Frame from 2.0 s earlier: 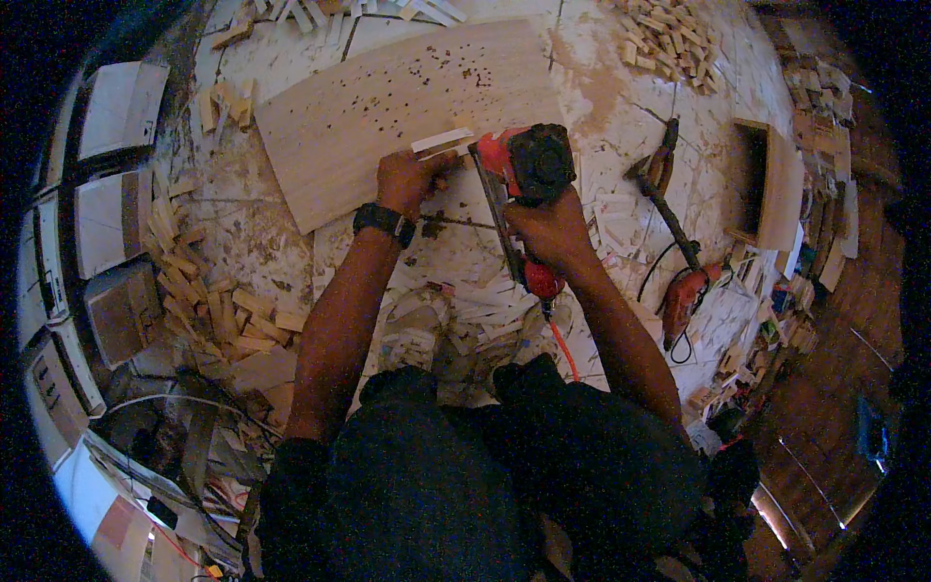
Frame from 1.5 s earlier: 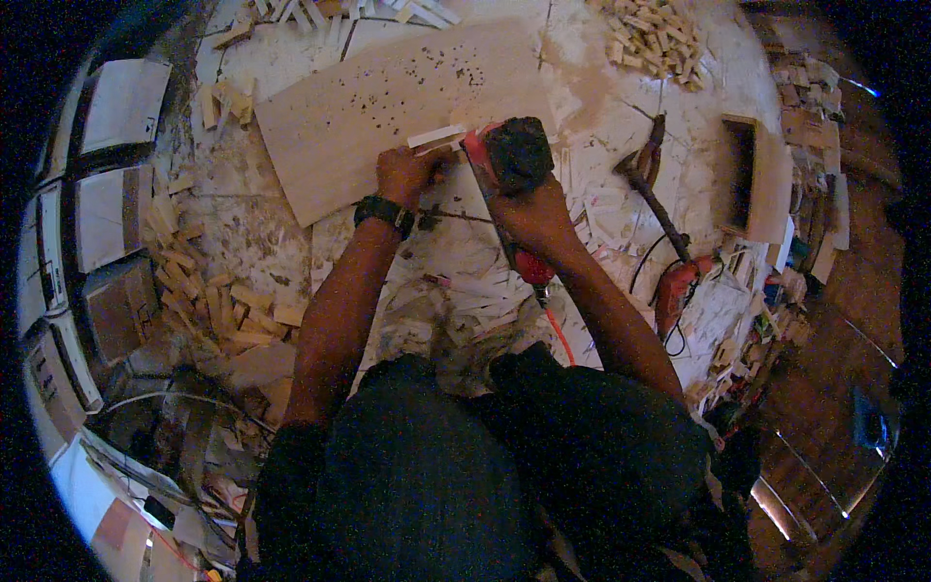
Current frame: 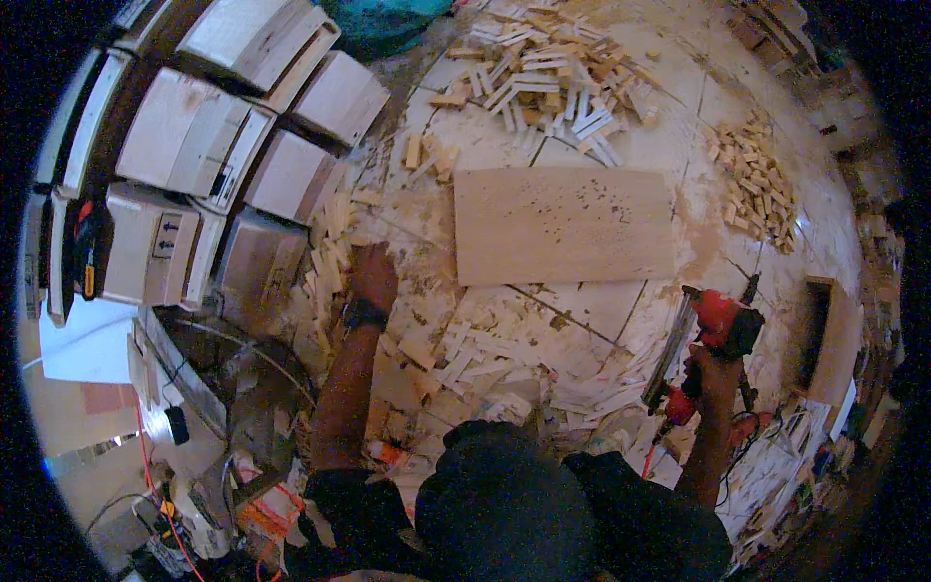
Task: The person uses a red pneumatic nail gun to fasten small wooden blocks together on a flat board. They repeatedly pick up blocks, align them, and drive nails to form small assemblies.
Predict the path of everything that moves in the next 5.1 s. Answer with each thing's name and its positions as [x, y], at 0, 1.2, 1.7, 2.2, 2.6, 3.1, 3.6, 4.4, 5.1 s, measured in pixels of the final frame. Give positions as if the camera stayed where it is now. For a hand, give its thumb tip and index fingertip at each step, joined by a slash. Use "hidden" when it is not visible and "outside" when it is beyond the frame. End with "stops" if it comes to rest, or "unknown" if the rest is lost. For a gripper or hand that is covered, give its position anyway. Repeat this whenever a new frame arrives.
red pneumatic nail gun: [708, 342] [705, 346] [707, 350] [705, 347] [697, 342] [662, 310] [627, 294] [616, 286] [652, 309]
thin white strip: hidden hidden hidden hidden [564, 265] [575, 252] [575, 256] [572, 254] [582, 246]
thin white strip: hidden hidden hidden hidden [547, 266] [557, 245] [560, 248] [563, 247] [547, 251]
left hand: [388, 266]/[384, 244] [575, 264]/[564, 260] [571, 382]/[575, 369] [577, 358]/[572, 348] [548, 277]/[548, 271] [557, 256]/[552, 249] [561, 259]/[555, 252] [562, 262]/[557, 252] [551, 260]/[547, 257]
right hand: [693, 348]/[704, 340] [690, 354]/[698, 347] [686, 358]/[699, 347] [687, 355]/[701, 344] [676, 353]/[687, 344] [644, 328]/[653, 317] [615, 309]/[620, 292] [607, 301]/[610, 286] [633, 323]/[642, 315]

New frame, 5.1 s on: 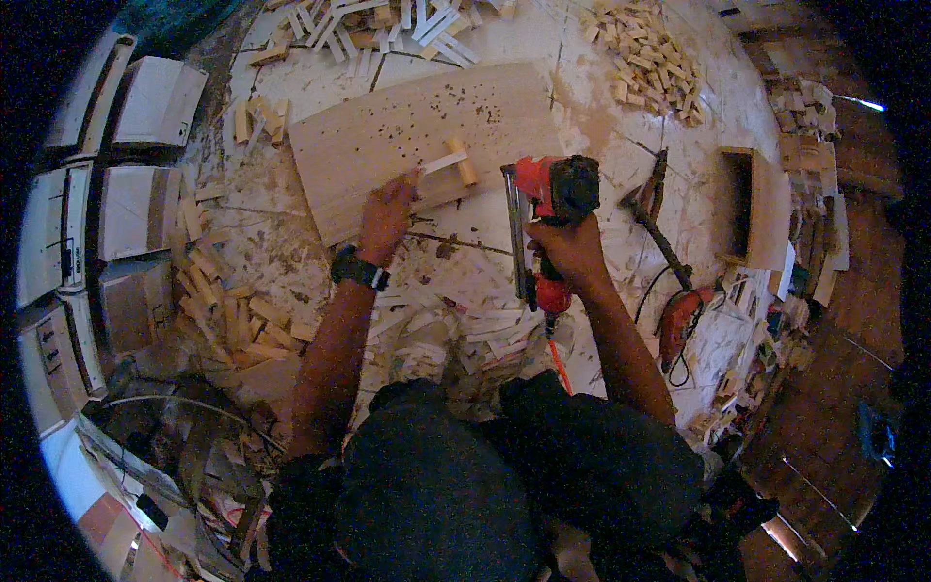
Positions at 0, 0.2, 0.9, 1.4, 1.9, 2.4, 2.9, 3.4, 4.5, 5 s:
red pneumatic nail gun: [548, 210] [548, 209] [536, 207] [541, 206] [527, 201] [520, 201] [524, 199] [613, 228] [611, 237] [626, 237]
thin white strip: [412, 178] [451, 186] [453, 180] [464, 171] [463, 171] [461, 172] [465, 167] [452, 170] hidden hidden
left hand: [418, 186]/[415, 183] [449, 197]/[432, 187] [439, 183]/[425, 162] [455, 174]/[431, 160] [447, 176]/[426, 158] [451, 174]/[429, 158] [453, 173]/[430, 155] [440, 168]/[432, 168] [255, 298]/[240, 283] [264, 256]/[257, 244]
right hand: [530, 231]/[539, 219] [529, 231]/[537, 220] [520, 227]/[529, 213] [525, 230]/[534, 219] [510, 216]/[515, 198] [502, 221]/[509, 205] [509, 217]/[516, 202] [593, 236]/[602, 222] [593, 243]/[606, 229] [608, 242]/[615, 235]

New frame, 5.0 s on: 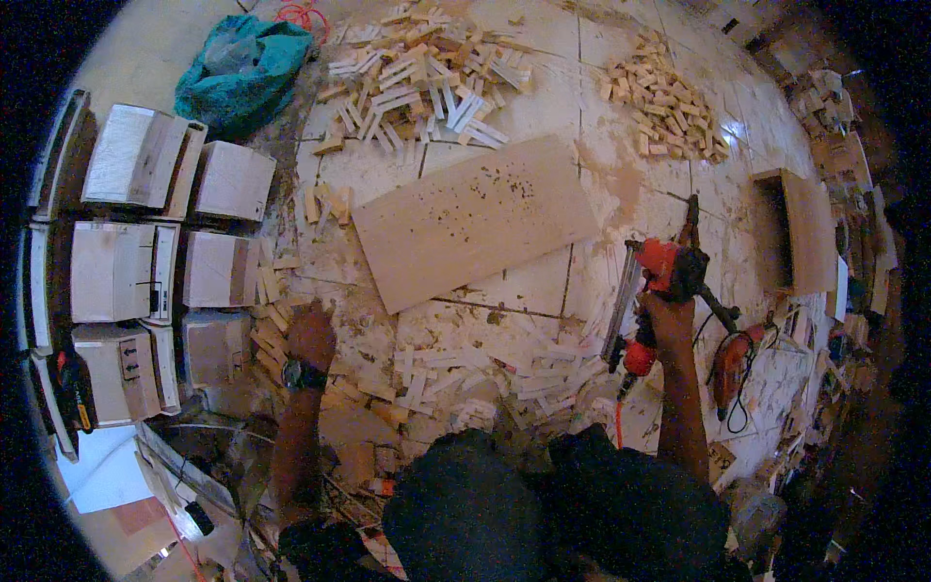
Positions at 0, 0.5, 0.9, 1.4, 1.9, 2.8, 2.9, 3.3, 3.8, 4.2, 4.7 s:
red pneumatic nail gun: [658, 288] [654, 292] [649, 290] [645, 287] [599, 272] [537, 257] [535, 255] [543, 258] [632, 275] [628, 283] [592, 277]
thin white strip: hidden hidden hidden hidden hidden hidden hidden hidden hidden [548, 325] [483, 256]
left hand: [335, 320]/[329, 309] [495, 223]/[486, 212] [544, 343]/[550, 332] [501, 288]/[497, 284] [480, 240]/[476, 242] [485, 242]/[480, 247] [486, 241]/[481, 246] [488, 241]/[480, 244] [530, 342]/[531, 334] [532, 335]/[534, 327] [479, 262]/[449, 247]
right hand: [641, 296]/[648, 288] [638, 301]/[648, 289] [631, 300]/[640, 291] [623, 300]/[633, 288] [584, 292]/[591, 278] [522, 278]/[526, 260] [522, 276]/[523, 258] [534, 271]/[539, 259] [612, 287]/[623, 273] [608, 295]/[618, 284] [576, 294]/[584, 282]

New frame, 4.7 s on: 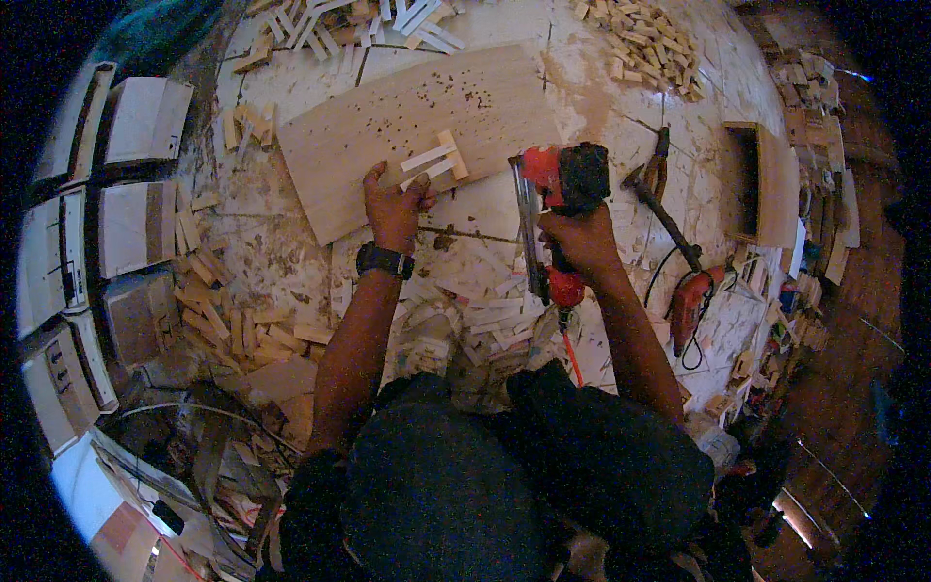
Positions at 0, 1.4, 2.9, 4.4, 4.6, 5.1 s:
red pneumatic nail gun: [559, 199] [496, 184] [594, 205] [563, 195] [552, 190] [500, 180]
small wooden block: hidden hidden [295, 176] [452, 156] stops
left hand: [424, 180]/[389, 164] [432, 169]/[415, 164] [300, 172]/[290, 167] [433, 149]/[423, 152] stops
right hand: [539, 217]/[549, 204] [487, 202]/[493, 186] [576, 216]/[588, 202] [544, 215]/[553, 199] [531, 209]/[541, 196] [483, 204]/[487, 189]

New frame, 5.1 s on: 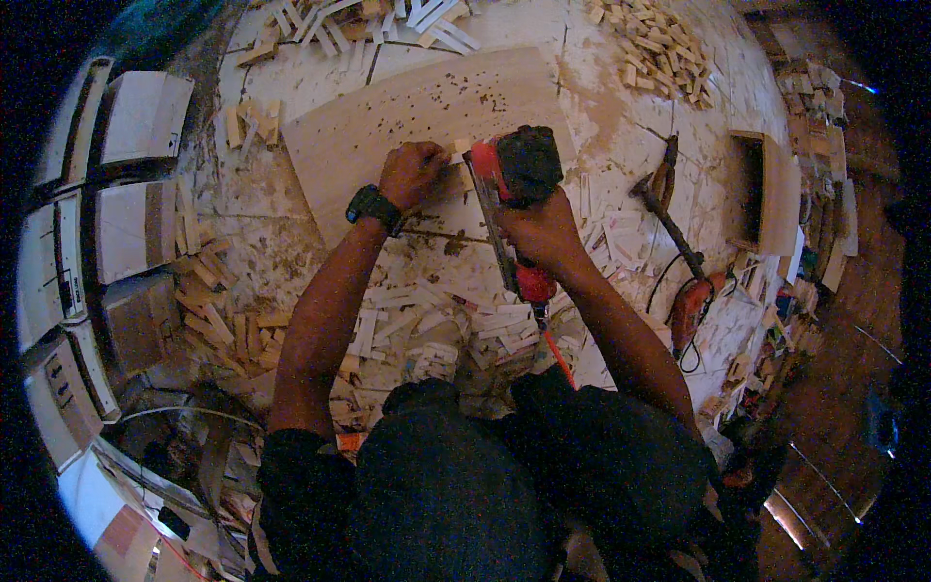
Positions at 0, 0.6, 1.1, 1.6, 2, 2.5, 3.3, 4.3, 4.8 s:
red pneumatic nail gun: [515, 189] [505, 188] [589, 198] [585, 217] [586, 211] [539, 208] [520, 203] [583, 198] [609, 214]
thin white strip: hidden hidden hidden hidden [464, 189] [443, 170] [449, 169] [450, 165] hidden
left hand: [447, 156]/[440, 158] [448, 158]/[443, 158] [437, 158]/[430, 150] [420, 278]/[419, 270] [442, 203]/[436, 195] [431, 188]/[411, 172] [439, 178]/[422, 166] [440, 175]/[425, 164] [393, 36]/[398, 32]
right hand: [498, 213]/[501, 197] [487, 210]/[489, 190] [565, 213]/[575, 201] [565, 233]/[575, 219] [563, 228]/[574, 213] [523, 232]/[530, 219] [501, 223]/[506, 207] [561, 214]/[569, 200] [593, 223]/[603, 209]

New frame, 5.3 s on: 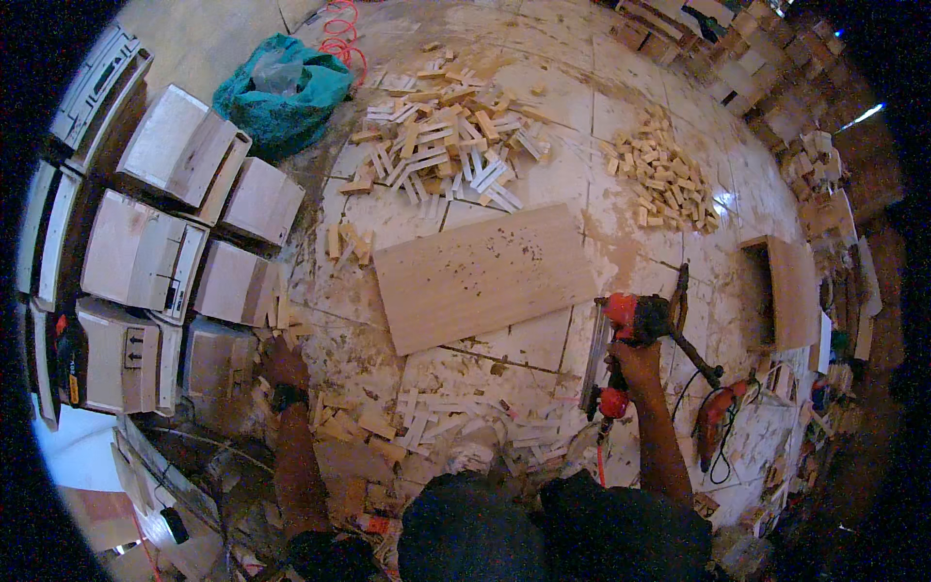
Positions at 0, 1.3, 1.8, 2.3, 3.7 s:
red pneumatic nail gun: [626, 338] [633, 346] [634, 344] [588, 328] [583, 317]
thin white strip: hidden hidden [540, 368] [493, 302] [494, 299]
left hand: [298, 350]/[277, 337] [534, 386]/[536, 373] [529, 368]/[530, 363] [482, 308]/[480, 305] [483, 303]/[477, 297]
right hand: [609, 348]/[618, 335] [616, 357]/[625, 345] [615, 356]/[623, 345] [572, 343]/[579, 333] [565, 333]/[573, 321]

